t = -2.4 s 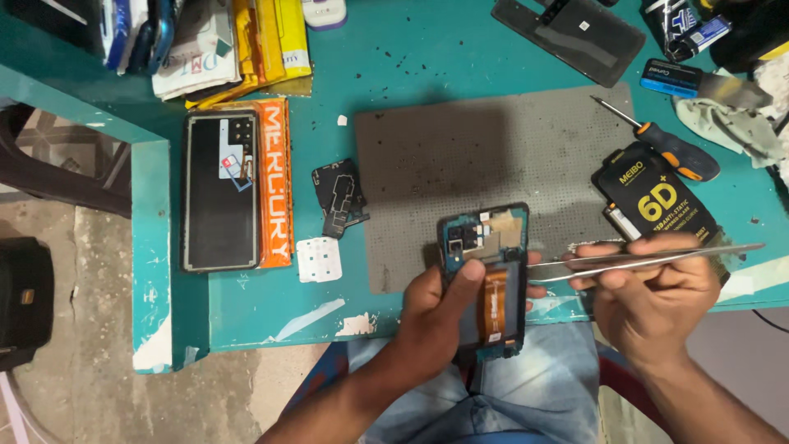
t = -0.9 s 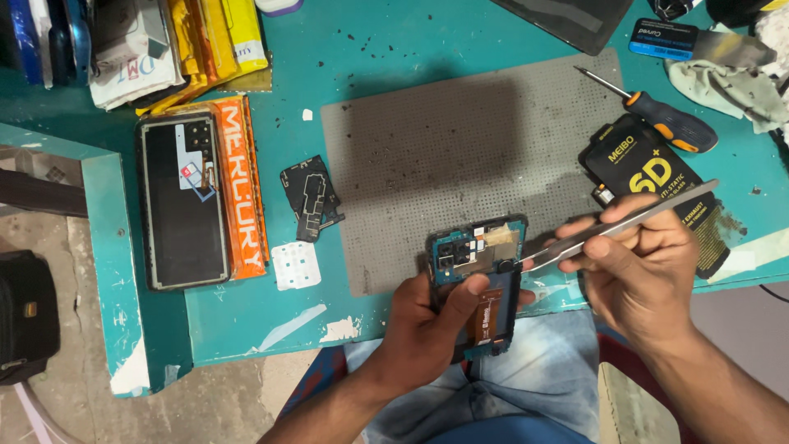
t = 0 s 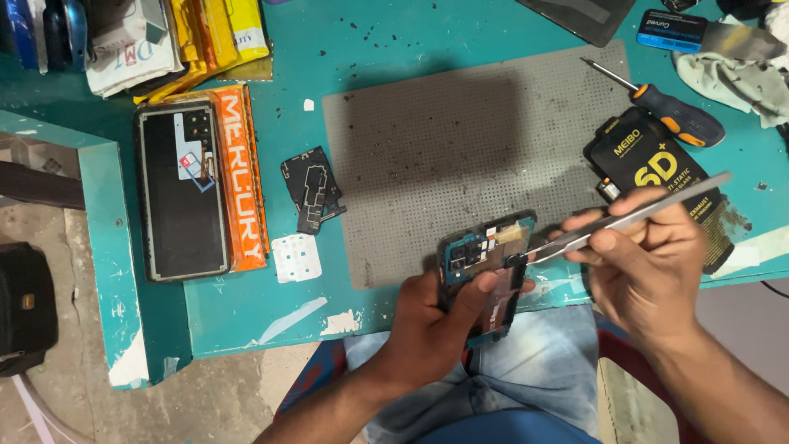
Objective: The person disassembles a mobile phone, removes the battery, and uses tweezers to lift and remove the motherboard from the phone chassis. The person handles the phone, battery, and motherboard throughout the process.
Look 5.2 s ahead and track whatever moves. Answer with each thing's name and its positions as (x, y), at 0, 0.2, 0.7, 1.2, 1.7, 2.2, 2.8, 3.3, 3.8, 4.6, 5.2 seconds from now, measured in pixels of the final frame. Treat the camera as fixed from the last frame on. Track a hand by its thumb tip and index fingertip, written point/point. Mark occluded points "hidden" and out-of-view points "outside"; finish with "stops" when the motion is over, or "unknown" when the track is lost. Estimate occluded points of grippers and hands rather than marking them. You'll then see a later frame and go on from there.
opened phone chassis with motherboard: (486, 281) (486, 282) (485, 281) (457, 269) (416, 247) (418, 244) (420, 242) (420, 245) (432, 251) (447, 263) (451, 262)
long metal tweezers: (626, 218) (620, 215) (625, 220) (632, 228) (635, 278) (637, 281) (646, 208) (641, 199) (592, 154) (603, 124) (584, 133)
small beige tape piece: (510, 233) (510, 234) (509, 230) (461, 204) (388, 179) (389, 177) (392, 169) (392, 173) (423, 180) (448, 196) (455, 195)
left hand: (489, 281)/(511, 260) (491, 282)/(514, 264) (488, 276)/(510, 269) (445, 252)/(480, 231) (389, 229)/(425, 193) (389, 228)/(426, 189) (377, 224)/(423, 178) (436, 262)/(435, 187) (421, 258)/(451, 193) (431, 256)/(468, 205) (439, 256)/(474, 208)
right hand: (607, 231)/(618, 215) (603, 227)/(611, 210) (604, 232)/(619, 223) (611, 247)/(621, 230) (598, 293)/(621, 279) (592, 290)/(614, 283) (602, 227)/(620, 202) (613, 218)/(614, 202) (567, 217)/(585, 162) (581, 215)/(591, 177) (573, 215)/(582, 182)

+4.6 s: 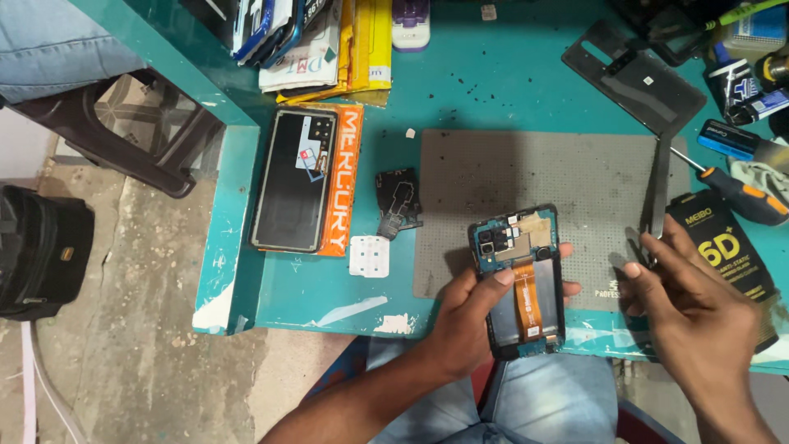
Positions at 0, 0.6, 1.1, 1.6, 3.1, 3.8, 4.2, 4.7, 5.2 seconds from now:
opened phone chassis with motherboard: (519, 282) (522, 283) (525, 288) (550, 318) (558, 319) (564, 322) stops
long metal tweezers: (657, 203) (640, 207) (641, 200) stops
small beige tape piece: (531, 227) (536, 228) (539, 227) (585, 274) (588, 298) (593, 302) (585, 304) hidden hidden
left hand: (509, 272)/(543, 239) (514, 274)/(547, 243) (515, 272)/(552, 249) (548, 310)/(570, 303) (553, 327)/(561, 325) (561, 330)/(565, 331) (556, 331)/(559, 330) (555, 331)/(556, 326) (555, 332)/(551, 332)
right hand: (633, 272)/(646, 242) (627, 270)/(638, 243) (602, 284)/(620, 246) (608, 317)/(628, 273) (607, 335)/(625, 296) (619, 316)/(633, 285) (618, 309)/(628, 293) stops

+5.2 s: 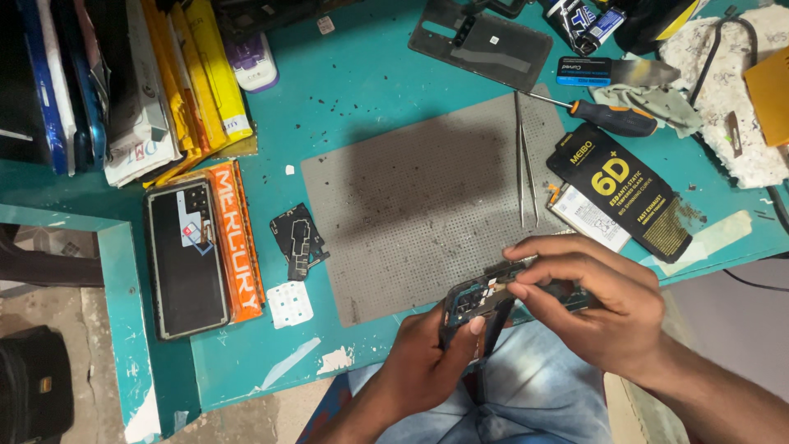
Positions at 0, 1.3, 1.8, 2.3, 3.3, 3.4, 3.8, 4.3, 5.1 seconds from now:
right hand: (518, 286)/(523, 269) (512, 282)/(527, 271) (510, 288)/(522, 288) (515, 293)/(523, 283) (521, 285)/(515, 277) (524, 282)/(514, 273) (519, 289)/(512, 284) stops

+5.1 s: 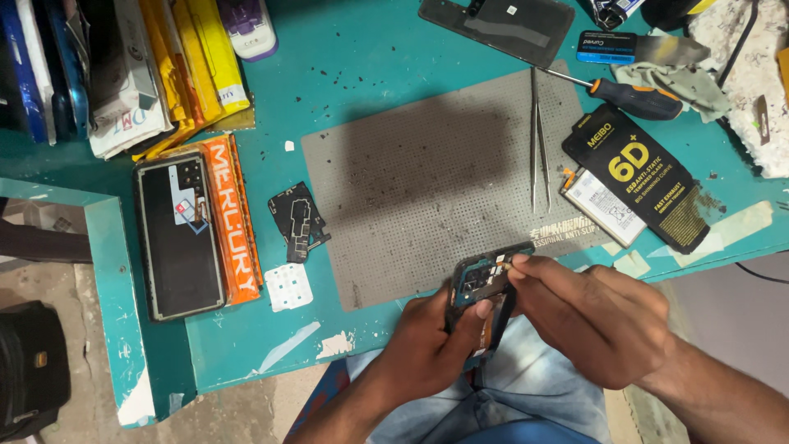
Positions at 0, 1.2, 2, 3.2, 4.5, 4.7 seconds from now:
opened phone chassis with motherboard: (488, 302) (483, 304) (474, 309) (459, 326) stops
small beige tape piece: hidden (517, 284) (507, 273) (467, 311) (539, 263) (536, 258)
left hand: (483, 309)/(487, 304) (480, 303)/(489, 298) (475, 300)/(494, 285) (445, 282)/(469, 285) (443, 275)/(479, 285) (448, 270)/(478, 284)
right hand: (533, 279)/(526, 269) (530, 286)/(535, 290) (532, 279)/(523, 276) (501, 313)/(489, 311) (556, 273)/(554, 265) (552, 266)/(546, 252)

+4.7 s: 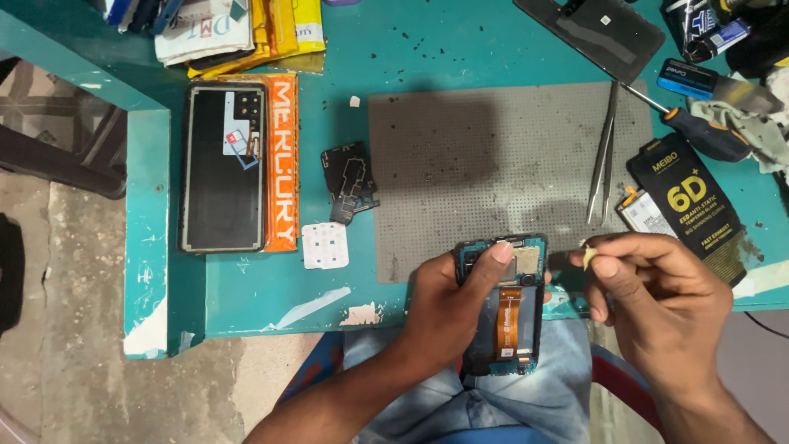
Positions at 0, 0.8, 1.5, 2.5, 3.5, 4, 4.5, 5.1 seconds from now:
small beige tape piece: (589, 255) (584, 252) (576, 251) hidden hidden hidden hidden (569, 265)
left hand: (506, 250)/(525, 270) (500, 249)/(525, 270) (487, 245)/(525, 267) (516, 272)/(526, 284) (523, 275)/(529, 281) (535, 286)/(535, 284) (534, 290)/(534, 286) (532, 292)/(530, 284)
right hand: (607, 265)/(602, 251) (598, 264)/(595, 243) (587, 266)/(588, 243) (558, 284)/(562, 262) (551, 279)/(561, 249) (550, 285)/(546, 257) (546, 282)/(542, 257) (546, 280)/(539, 257)

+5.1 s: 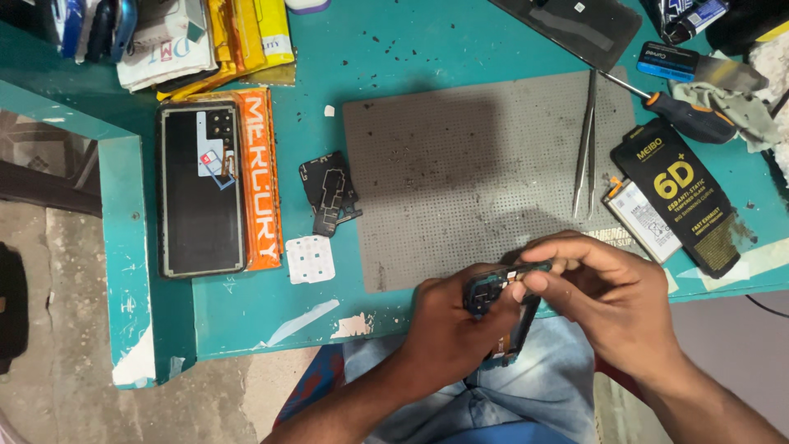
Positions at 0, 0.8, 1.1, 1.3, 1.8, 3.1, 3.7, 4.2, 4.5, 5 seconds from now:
opened phone chassis with motherboard: (503, 312) (502, 323) (499, 322) (500, 322) (498, 322) (497, 327) (513, 313) (504, 294) (497, 290) (496, 290)
left hand: (521, 296)/(520, 288) (520, 295)/(516, 294) (514, 288)/(510, 295) (504, 283)/(505, 293) (494, 272)/(509, 289) (481, 264)/(512, 293) (478, 254)/(535, 274) (456, 239)/(510, 247) (448, 244)/(497, 244) (479, 264)/(499, 239)
right hand: (536, 282)/(528, 259) (541, 280)/(534, 255) (535, 284)/(525, 254) (536, 281)/(528, 250) (544, 276)/(527, 246) (530, 283)/(522, 257) (564, 252)/(553, 227) (528, 285)/(559, 234) (507, 307)/(526, 249) (506, 309)/(522, 265)

